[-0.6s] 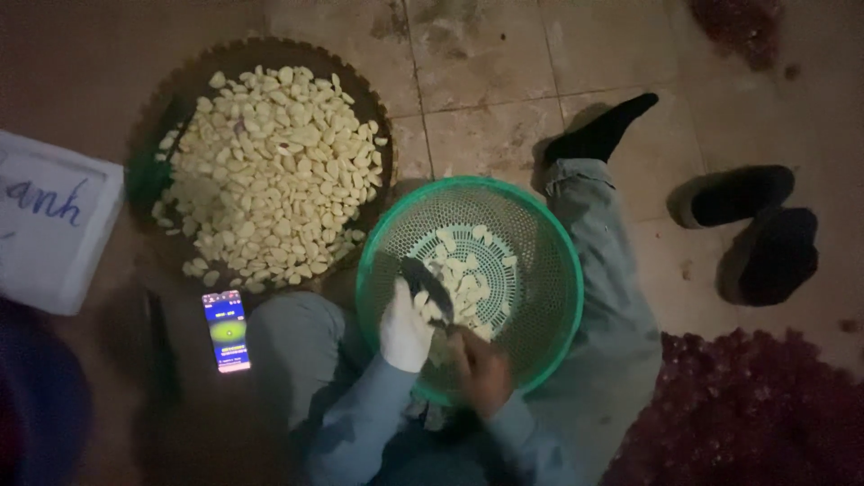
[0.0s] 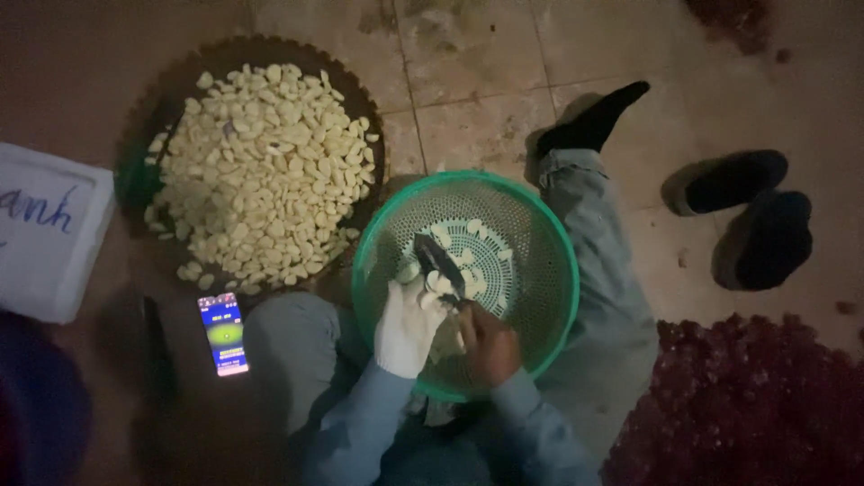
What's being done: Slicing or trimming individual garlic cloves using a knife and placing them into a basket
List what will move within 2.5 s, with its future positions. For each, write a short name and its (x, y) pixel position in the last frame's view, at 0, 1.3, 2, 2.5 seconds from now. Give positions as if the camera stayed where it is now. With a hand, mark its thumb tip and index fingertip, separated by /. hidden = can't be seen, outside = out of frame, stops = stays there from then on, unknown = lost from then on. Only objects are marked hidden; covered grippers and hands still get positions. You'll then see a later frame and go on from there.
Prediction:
dark-bladed knife: (444, 271) (442, 297) (461, 297) (474, 290)
handful of peeled garlic cloves: (432, 288) (430, 309) hidden hidden
left hand: (392, 281)/(427, 265) (406, 280)/(415, 288) (449, 321)/(437, 321) (281, 234)/(270, 229)
right hand: (465, 320)/(467, 303) (468, 346)/(471, 324) (484, 344)/(483, 329) (491, 331)/(495, 323)

